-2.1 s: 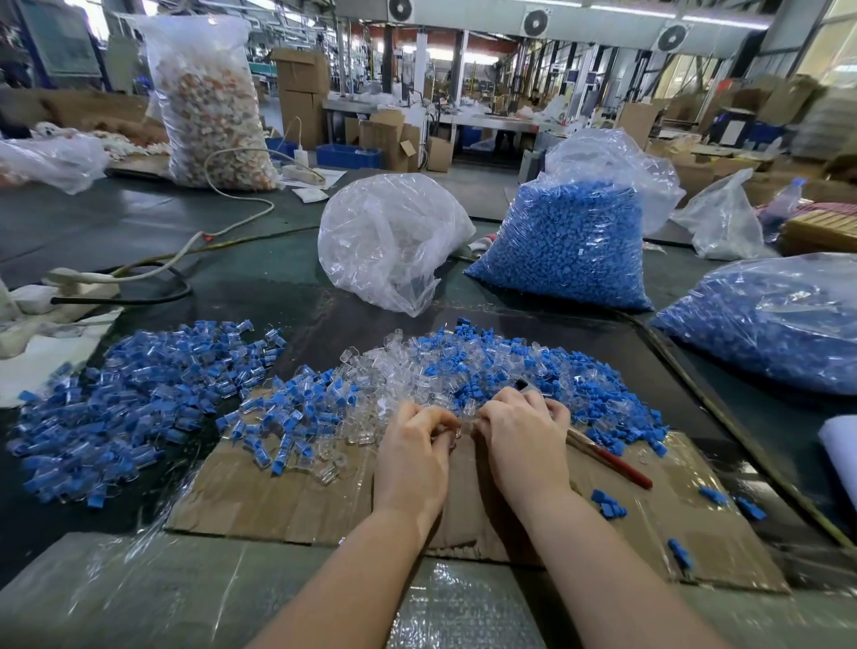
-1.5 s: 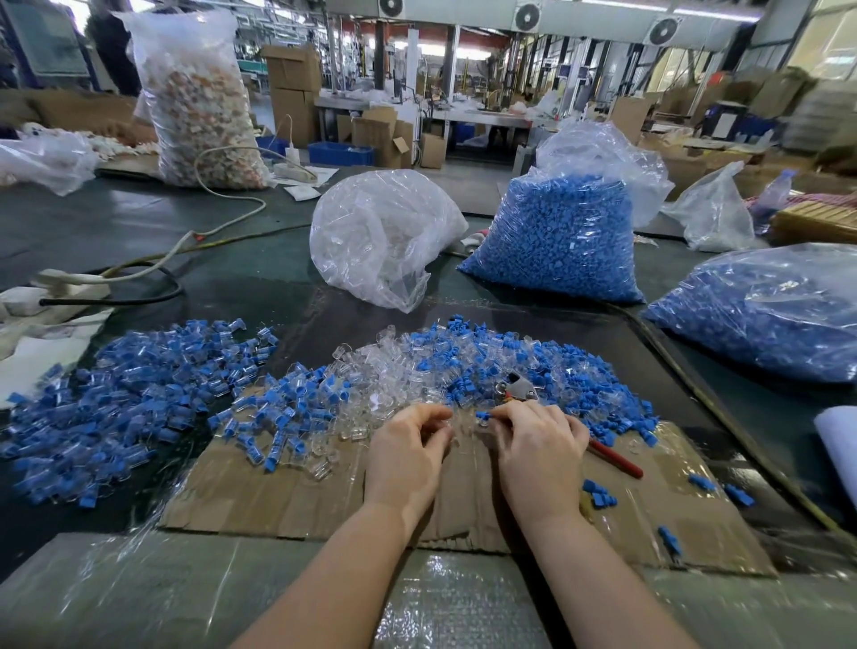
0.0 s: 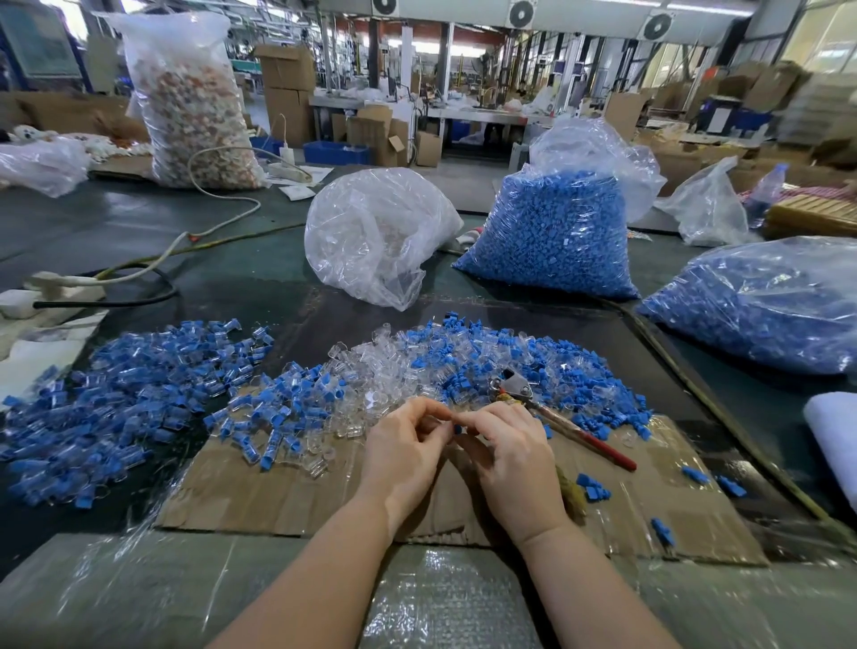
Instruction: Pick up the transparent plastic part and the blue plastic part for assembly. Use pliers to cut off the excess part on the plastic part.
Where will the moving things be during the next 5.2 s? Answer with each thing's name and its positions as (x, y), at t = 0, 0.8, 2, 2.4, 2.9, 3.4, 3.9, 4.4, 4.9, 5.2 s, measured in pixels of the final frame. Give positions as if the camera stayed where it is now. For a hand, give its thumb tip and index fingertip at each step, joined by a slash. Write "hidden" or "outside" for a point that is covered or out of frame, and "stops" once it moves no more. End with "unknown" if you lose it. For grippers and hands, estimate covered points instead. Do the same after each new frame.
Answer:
red-handled pliers: (552, 420) (527, 412) (476, 429) (483, 427) (480, 425) (495, 414) (534, 410) (539, 414) (557, 427) (557, 427)
transparent plastic part: (450, 424) (436, 415) (426, 395) (434, 391) (429, 391) (394, 366) hidden hidden hidden hidden
blue plastic part: (462, 428) (446, 411) (433, 392) (440, 387) hidden hidden hidden hidden hidden hidden
left hand: (449, 423)/(458, 418) (438, 413)/(442, 404) (423, 394)/(426, 393) (429, 394)/(433, 390) (425, 388)/(428, 383) (394, 363)/(397, 361) (363, 371)/(358, 344) (558, 514)/(557, 476) (508, 447)/(508, 433) (461, 426)/(461, 414)
right hand: (447, 437)/(451, 423) (511, 422)/(548, 411) (481, 460)/(465, 455) (491, 443)/(486, 452) (484, 450)/(484, 451) (479, 434)/(480, 436) (514, 412)/(539, 390) (520, 416)/(547, 382) (515, 415)/(542, 373) (499, 393)/(493, 384)

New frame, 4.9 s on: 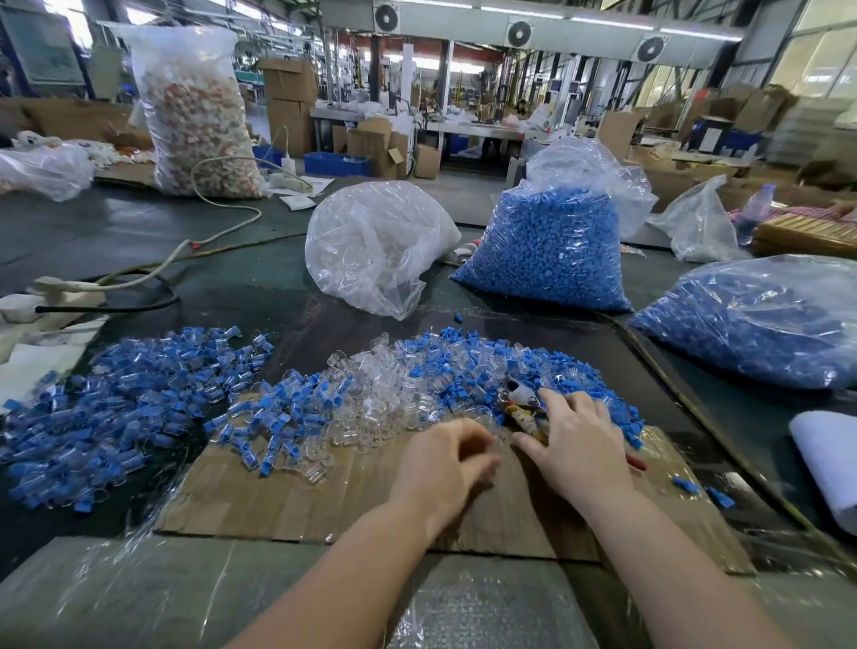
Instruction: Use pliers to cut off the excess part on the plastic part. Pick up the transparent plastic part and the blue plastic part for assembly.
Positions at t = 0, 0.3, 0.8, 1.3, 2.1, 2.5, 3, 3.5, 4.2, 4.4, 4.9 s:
red-handled pliers: (532, 420) (532, 420) (532, 420) (532, 420) (532, 420) (532, 420) (532, 420) (535, 427) (532, 415) (491, 423) (481, 441)
transparent plastic part: hidden hidden (448, 430) (448, 432) (446, 435) (443, 435) (446, 439) (442, 434) (434, 415) (433, 405) (427, 409)
blue plastic part: hidden hidden hidden hidden (456, 435) (452, 439) (455, 442) (451, 438) (441, 415) (440, 399) (434, 403)
left hand: (504, 455)/(503, 441) (458, 434)/(458, 423) (452, 423)/(453, 401) (451, 432)/(452, 432) (444, 435)/(452, 433) (441, 428)/(453, 429) (449, 437)/(454, 433) (446, 435)/(449, 433) (436, 414)/(438, 413) (435, 398)/(438, 398) (426, 403)/(430, 405)
right hand: (511, 424)/(536, 384) (495, 402)/(489, 393) (497, 404)/(489, 403) (473, 425)/(467, 416) (458, 444)/(465, 454) (451, 447)/(453, 430) (439, 448)/(445, 431) (538, 435)/(560, 407) (521, 416)/(542, 420) (488, 428)/(493, 452) (492, 480)/(471, 466)

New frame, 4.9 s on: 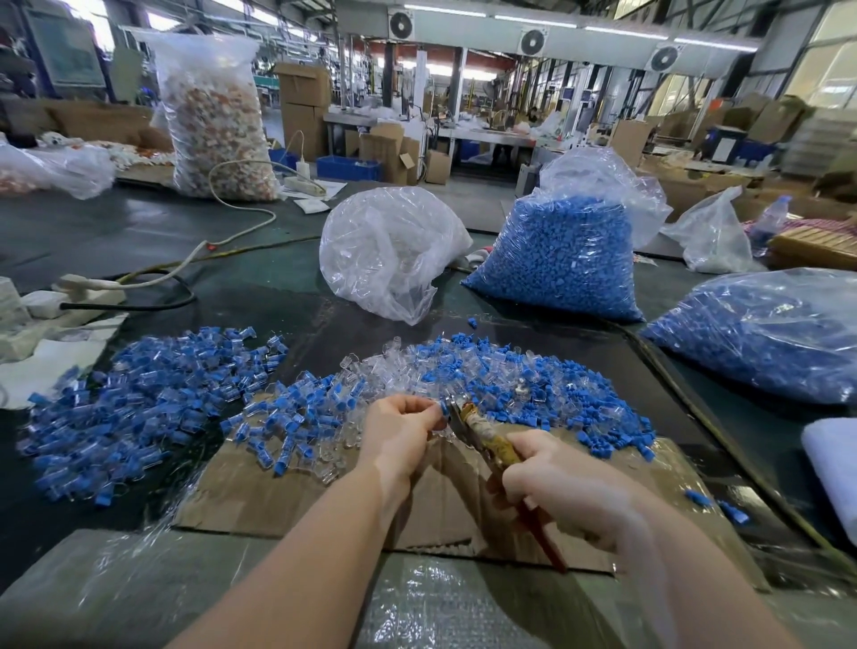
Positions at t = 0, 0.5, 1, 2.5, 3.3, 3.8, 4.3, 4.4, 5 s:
red-handled pliers: (494, 447) (497, 444) (511, 432) (542, 440) stops
transparent plastic part: (439, 413) (442, 408) (404, 384) hidden hidden hidden hidden hidden hidden
transparent plastic part: hidden hidden hidden hidden (463, 421) (462, 440) stops
left hand: (439, 407)/(442, 410) (438, 401)/(444, 404) (403, 380)/(406, 381) (477, 442)/(484, 426) (460, 424)/(465, 407) (459, 432)/(470, 430) (469, 442)/(481, 443) (466, 439)/(478, 440) (464, 439)/(478, 436)
right hand: (504, 487)/(483, 472) (502, 476)/(482, 467) (491, 470)/(487, 444) (530, 417)/(550, 412) (538, 412)/(535, 408) (471, 446)/(470, 443) (475, 444)/(471, 446) (474, 441)/(469, 444) (476, 447)/(467, 433)

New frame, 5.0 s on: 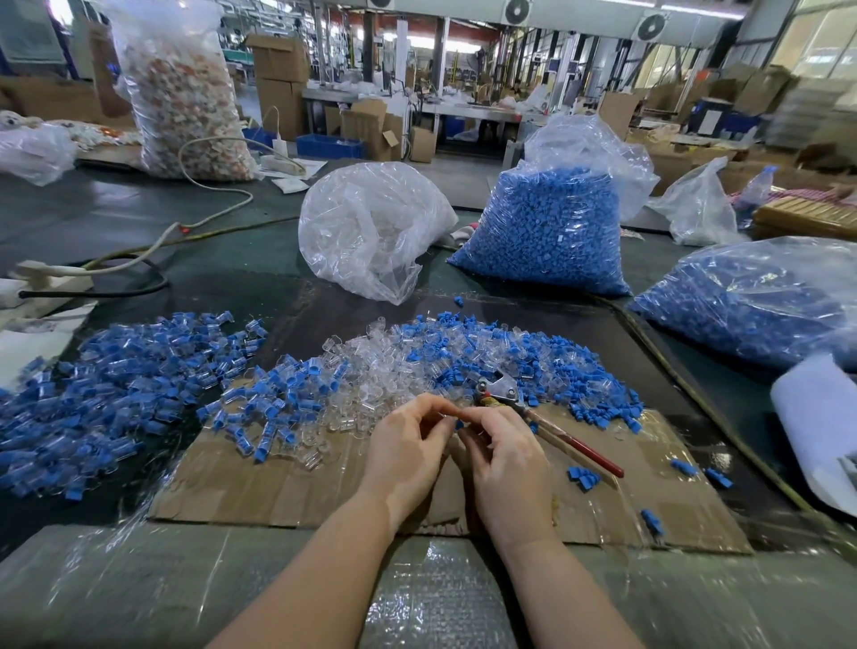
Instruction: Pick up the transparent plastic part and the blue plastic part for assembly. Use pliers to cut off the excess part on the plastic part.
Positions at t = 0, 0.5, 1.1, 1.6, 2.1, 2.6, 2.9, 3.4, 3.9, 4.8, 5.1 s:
red-handled pliers: (534, 420) (534, 420) (514, 414) (470, 432) (475, 442) (479, 437) (480, 439) (479, 434) (554, 413) (577, 423) (577, 423)
transparent plastic part: (453, 422) (450, 420) (445, 413) (433, 400) (430, 401) (433, 402) (437, 404) (432, 397) hidden hidden hidden
blue plastic part: (459, 424) (458, 423) (453, 415) (441, 399) (437, 400) (440, 400) (444, 403) (438, 392) hidden hidden hidden
left hand: (450, 418)/(464, 415) (453, 418)/(459, 413) (445, 413)/(453, 406) (433, 402)/(438, 393) (431, 397)/(437, 390) (434, 403)/(438, 395) (437, 406)/(441, 397) (431, 397)/(436, 387) (335, 367)/(339, 350) (451, 407)/(454, 387) (455, 416)/(459, 396)
right hand: (463, 426)/(453, 412) (472, 425)/(475, 400) (512, 414)/(532, 413) (480, 424)/(504, 449) (481, 469)/(484, 469) (488, 465)/(494, 466) (488, 465)/(489, 472) (469, 462)/(461, 452) (549, 425)/(563, 395) (501, 409)/(495, 411) (475, 417)/(472, 415)

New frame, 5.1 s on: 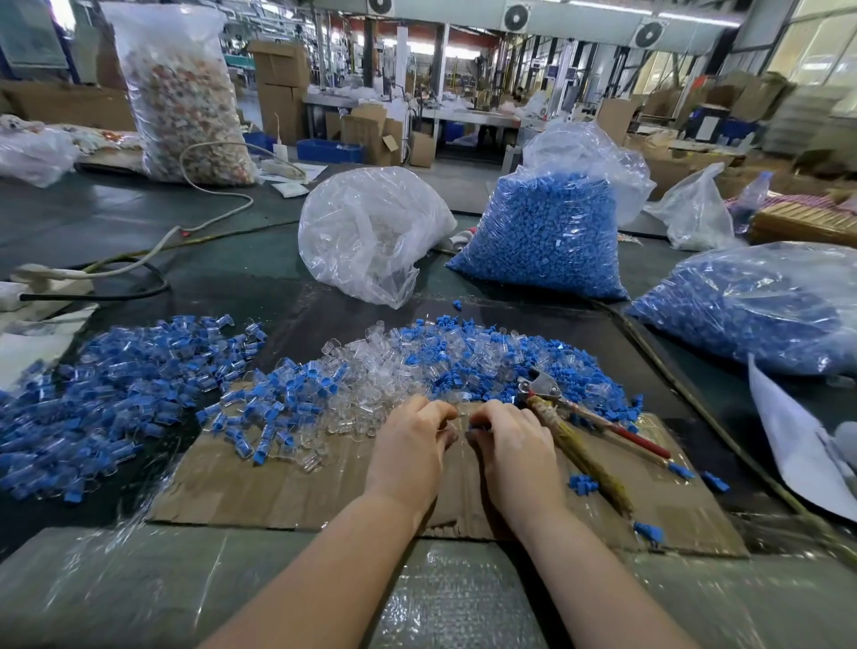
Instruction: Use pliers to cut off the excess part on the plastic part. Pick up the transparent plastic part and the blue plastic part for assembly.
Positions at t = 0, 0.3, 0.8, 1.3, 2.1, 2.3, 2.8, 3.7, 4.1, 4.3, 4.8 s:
left hand: (453, 419)/(457, 400) (452, 420)/(456, 406) (448, 421)/(454, 408) (454, 420)/(454, 411) (440, 411)/(449, 405) (441, 414)/(452, 405) (449, 422)/(460, 425) stops
right hand: (473, 420)/(470, 418) (476, 425)/(475, 423) (478, 422)/(475, 420) (482, 429)/(473, 416) (464, 425)/(468, 433) (460, 430)/(467, 438) (453, 432)/(465, 441) (451, 436)/(452, 425) (448, 435)/(454, 429) (457, 439)/(460, 422) (552, 423)/(600, 401)

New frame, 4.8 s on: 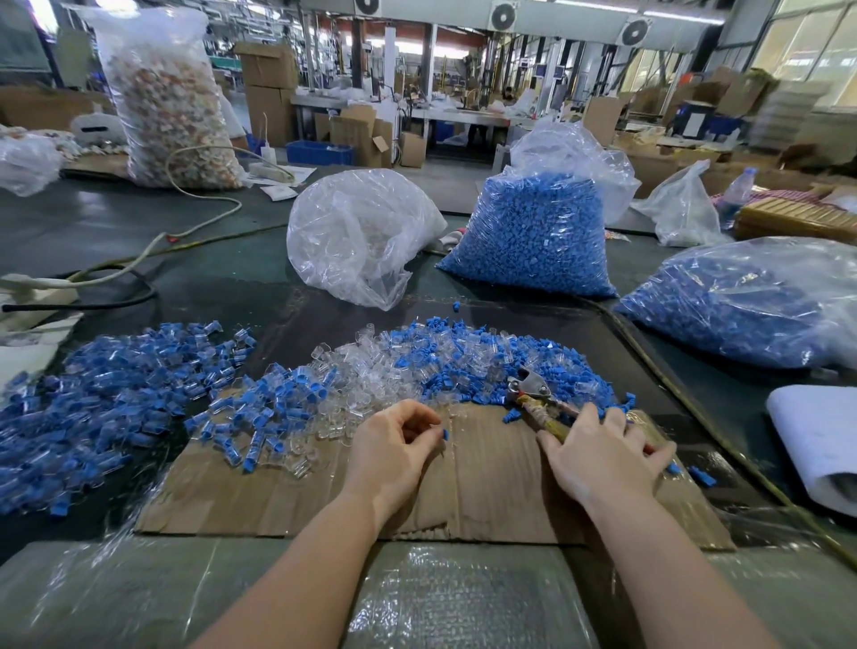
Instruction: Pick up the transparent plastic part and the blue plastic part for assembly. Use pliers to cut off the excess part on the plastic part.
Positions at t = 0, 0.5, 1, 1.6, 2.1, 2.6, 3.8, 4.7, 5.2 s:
red-handled pliers: (552, 419) (549, 410) (469, 423) (480, 427) (478, 429) (479, 429) (459, 423) (544, 415) (543, 396)
transparent plastic part: (439, 431) (434, 424) (422, 397) (423, 394) (422, 397) (428, 398) (405, 383) hidden hidden
blue plastic part: (446, 435) (441, 427) (429, 393) (430, 391) (429, 395) (433, 395) (410, 380) hidden hidden
left hand: (443, 429)/(446, 425) (437, 421)/(441, 417) (424, 401)/(423, 394) (420, 395)/(421, 393) (420, 395)/(421, 391) (425, 397)/(423, 391) (399, 383)/(401, 381) (319, 384)/(323, 368) (443, 412)/(446, 394)
right hand: (542, 422)/(589, 399) (531, 400)/(570, 403) (465, 432)/(485, 455) (491, 472)/(487, 458) (487, 471)/(486, 463) (486, 456)/(476, 459) (466, 473)/(447, 455) (532, 427)/(557, 384) (526, 412)/(502, 381)

